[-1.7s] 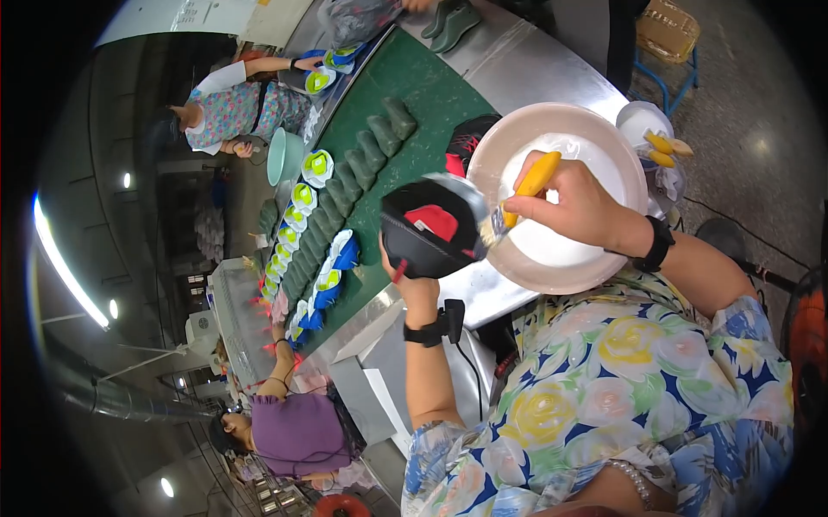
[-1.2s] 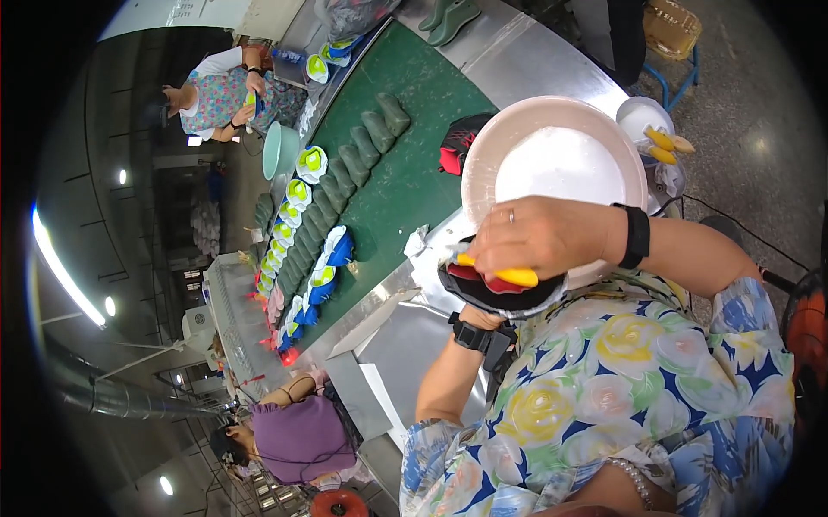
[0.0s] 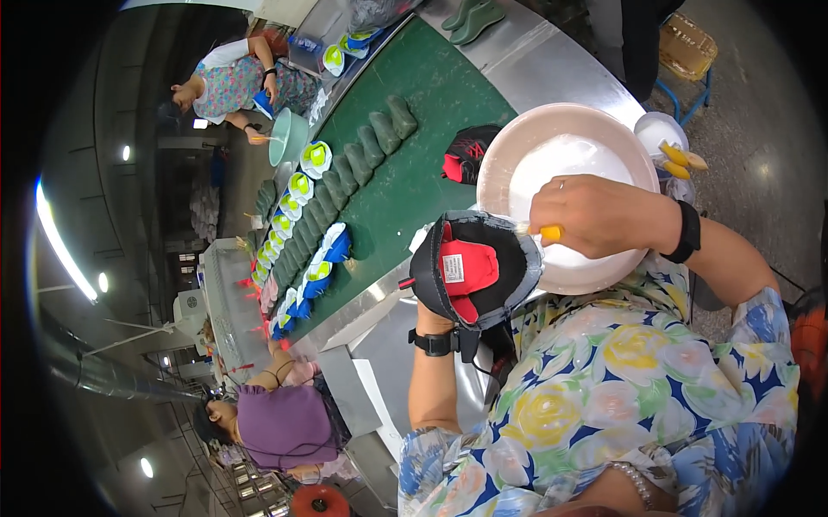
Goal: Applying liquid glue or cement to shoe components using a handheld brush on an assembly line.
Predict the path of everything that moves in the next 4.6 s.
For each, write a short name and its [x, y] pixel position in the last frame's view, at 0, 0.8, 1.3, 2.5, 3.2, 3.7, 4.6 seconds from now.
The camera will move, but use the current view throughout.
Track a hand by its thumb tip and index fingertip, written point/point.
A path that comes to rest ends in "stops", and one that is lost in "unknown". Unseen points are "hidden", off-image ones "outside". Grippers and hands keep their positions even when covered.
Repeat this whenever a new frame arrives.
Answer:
yellow-handled glue brush: [538, 233] [549, 215] [577, 184] [547, 135] [562, 153] [569, 167] [563, 168]
black and red shoe upper: [474, 269] [434, 250] [425, 254] stops
black and red shoe upper: [468, 154] [468, 154] [468, 154] [475, 221] [490, 222] [502, 223] [537, 232]
left hand: [464, 264]/[456, 226] [425, 266]/[405, 246] [401, 298]/[383, 283] [448, 226]/[441, 202] unknown
right hand: [545, 244]/[541, 234] [546, 230]/[546, 215] [577, 190]/[582, 182] [547, 151]/[555, 135] [552, 150]/[564, 154] [568, 185]/[565, 167] [564, 183]/[569, 169]

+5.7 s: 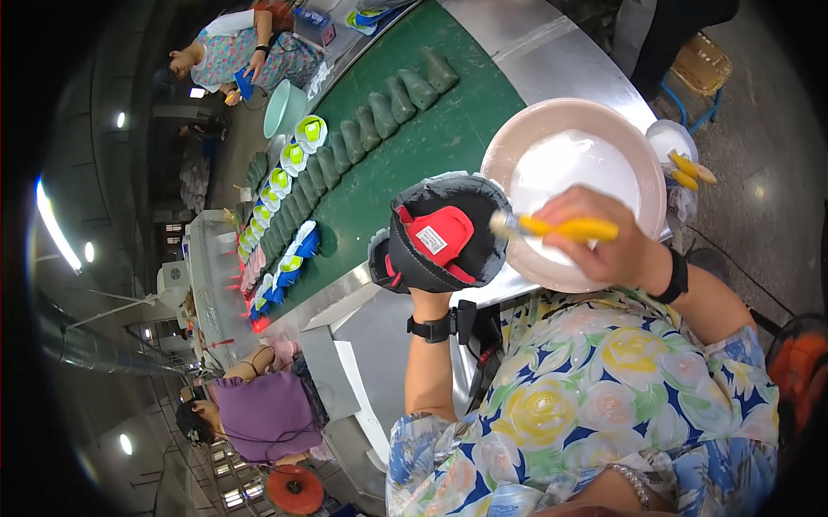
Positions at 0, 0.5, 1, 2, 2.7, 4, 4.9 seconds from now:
yellow-handled glue brush: [550, 227] [577, 185] [579, 194] [605, 182] [613, 191] [617, 179] [627, 189]
black and red shoe upper: [382, 262] [382, 262] [382, 262] [398, 260] [409, 260] [420, 254] [420, 254]
black and red shoe upper: [448, 233] [369, 272] [344, 321] [372, 309] stops
crumpled white rag: [416, 218] [416, 218] [416, 218] [416, 218] [416, 218] [458, 227] [521, 259]
left hand: [456, 250]/[420, 221] [363, 295]/[357, 287] [360, 328]/[354, 325] [413, 275]/[394, 282] [410, 274]/[409, 279] [467, 237]/[461, 227] [521, 265]/[512, 248]
right hand: [545, 248]/[550, 228] [580, 189]/[576, 179] [581, 194]/[580, 186] [614, 157]/[606, 163] [624, 164]/[618, 171] [630, 159]/[625, 165] [639, 169]/[633, 174]

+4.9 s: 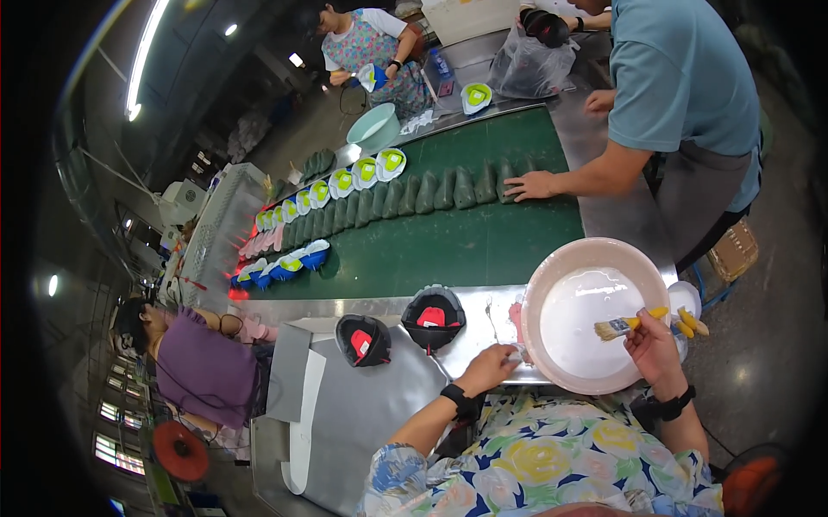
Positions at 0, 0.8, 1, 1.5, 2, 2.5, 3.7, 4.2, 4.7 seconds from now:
yellow-handled glue brush: [630, 323] [619, 323] [602, 329] [600, 329] [597, 337] [598, 338] [598, 322] [619, 334] [613, 333]
black and red shoe upper: [433, 318] [433, 318] [433, 318] [433, 318] [433, 315] [433, 316] [432, 235] stops
left hand: [513, 362]/[510, 345] [500, 327]/[503, 317] [477, 320]/[479, 312] [452, 341]/[451, 335] [425, 330]/[417, 337] [432, 326]/[415, 337] [471, 286]/[471, 289] [490, 299]/[488, 294] [506, 240]/[465, 212]
right hand: [645, 310]/[639, 313] [632, 314]/[625, 317] [617, 317]/[610, 320] [615, 316]/[608, 321] [608, 326]/[602, 331] [610, 326]/[603, 332] [612, 312]/[606, 317] [630, 323]/[622, 327] [625, 321]/[619, 325]

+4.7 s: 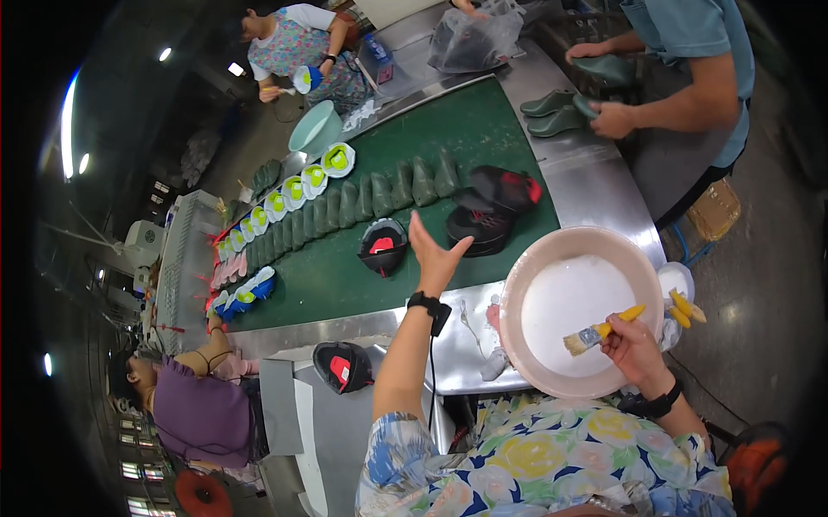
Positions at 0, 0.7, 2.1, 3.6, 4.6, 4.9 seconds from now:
yellow-handled glue brush: [603, 331] [601, 322] [545, 330] [608, 288] [592, 298] [602, 311]
black and red shoe upper: [471, 200] [500, 189] [390, 314] [527, 313] [532, 329] [507, 294]
left hand: [467, 238]/[416, 214] [512, 221]/[504, 177] [365, 312]/[360, 287] [512, 306]/[521, 283] [501, 306]/[512, 289] [492, 298]/[494, 277]
right hand: [615, 317]/[608, 322] [613, 311]/[607, 312] [550, 338]/[550, 326] [604, 293]/[608, 281] [591, 311]/[596, 298] [598, 323]/[605, 310]

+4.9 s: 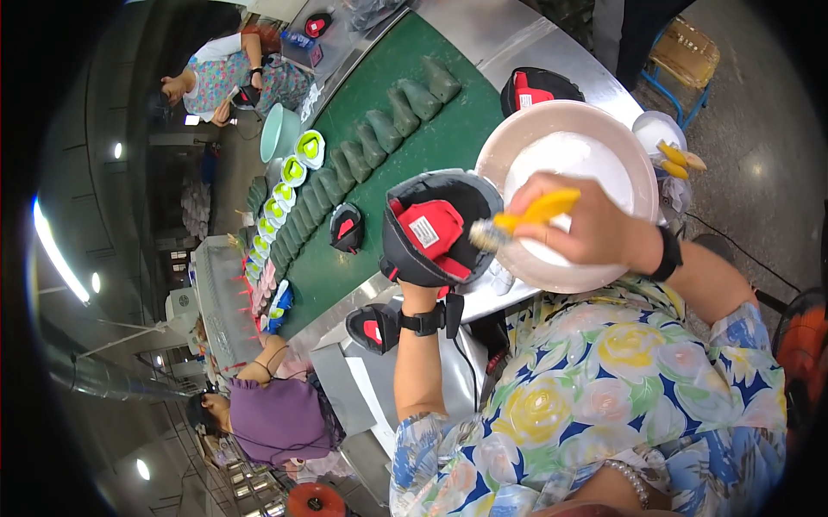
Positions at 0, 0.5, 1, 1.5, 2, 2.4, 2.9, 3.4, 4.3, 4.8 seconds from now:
yellow-handled glue brush: [523, 218] [560, 186] [561, 192] [529, 233] [534, 156] [556, 149] [555, 164] [532, 181] [549, 222] [587, 160]
black and red shoe upper: [440, 229] [362, 223] [370, 222] [361, 215] stops
black and red shoe upper: [429, 282] [429, 282] [429, 282] [426, 268] [464, 240] [470, 198] [471, 206] [516, 236] [466, 200] [386, 210]
left hand: [434, 237]/[431, 214] [362, 233]/[359, 225] [350, 246]/[344, 239] [429, 284]/[418, 265] [415, 234]/[423, 209] [470, 227]/[441, 201] [436, 202]/[435, 184] [487, 213]/[515, 199] [458, 217]/[430, 190] [388, 225]/[384, 220]
right hand: [524, 234]/[525, 217] [561, 193]/[562, 182] [561, 197]/[561, 188] [534, 242]/[537, 232] [532, 174]/[533, 160] [544, 157]/[558, 154] [549, 172]/[553, 160] [533, 197]/[532, 181] [551, 235]/[550, 218] [586, 169]/[586, 154]

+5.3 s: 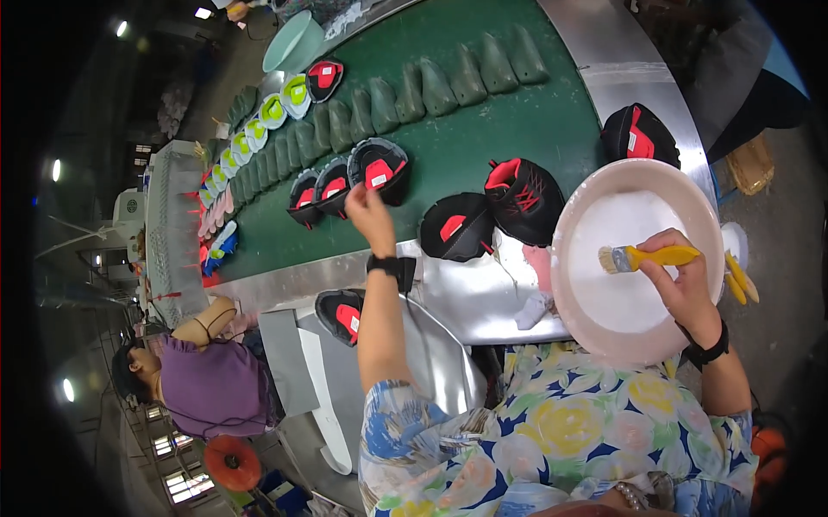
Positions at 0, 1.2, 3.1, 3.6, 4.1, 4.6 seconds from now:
yellow-handled glue brush: [648, 257] [617, 263] [642, 262] [655, 270] [668, 276] [670, 243]
black and red shoe upper: [457, 226] [465, 288] [568, 297] [562, 287] [528, 251] [425, 197]
left hand: [375, 197]/[365, 190] [457, 288]/[459, 267] [544, 258]/[566, 253] [517, 248]/[525, 218] [488, 242]/[485, 209] [411, 212]/[408, 202]
right hand: [644, 264]/[648, 253] [615, 280]/[618, 270] [637, 280]/[644, 267] [651, 289]/[660, 274] [659, 298]/[667, 277] [663, 254]/[670, 242]

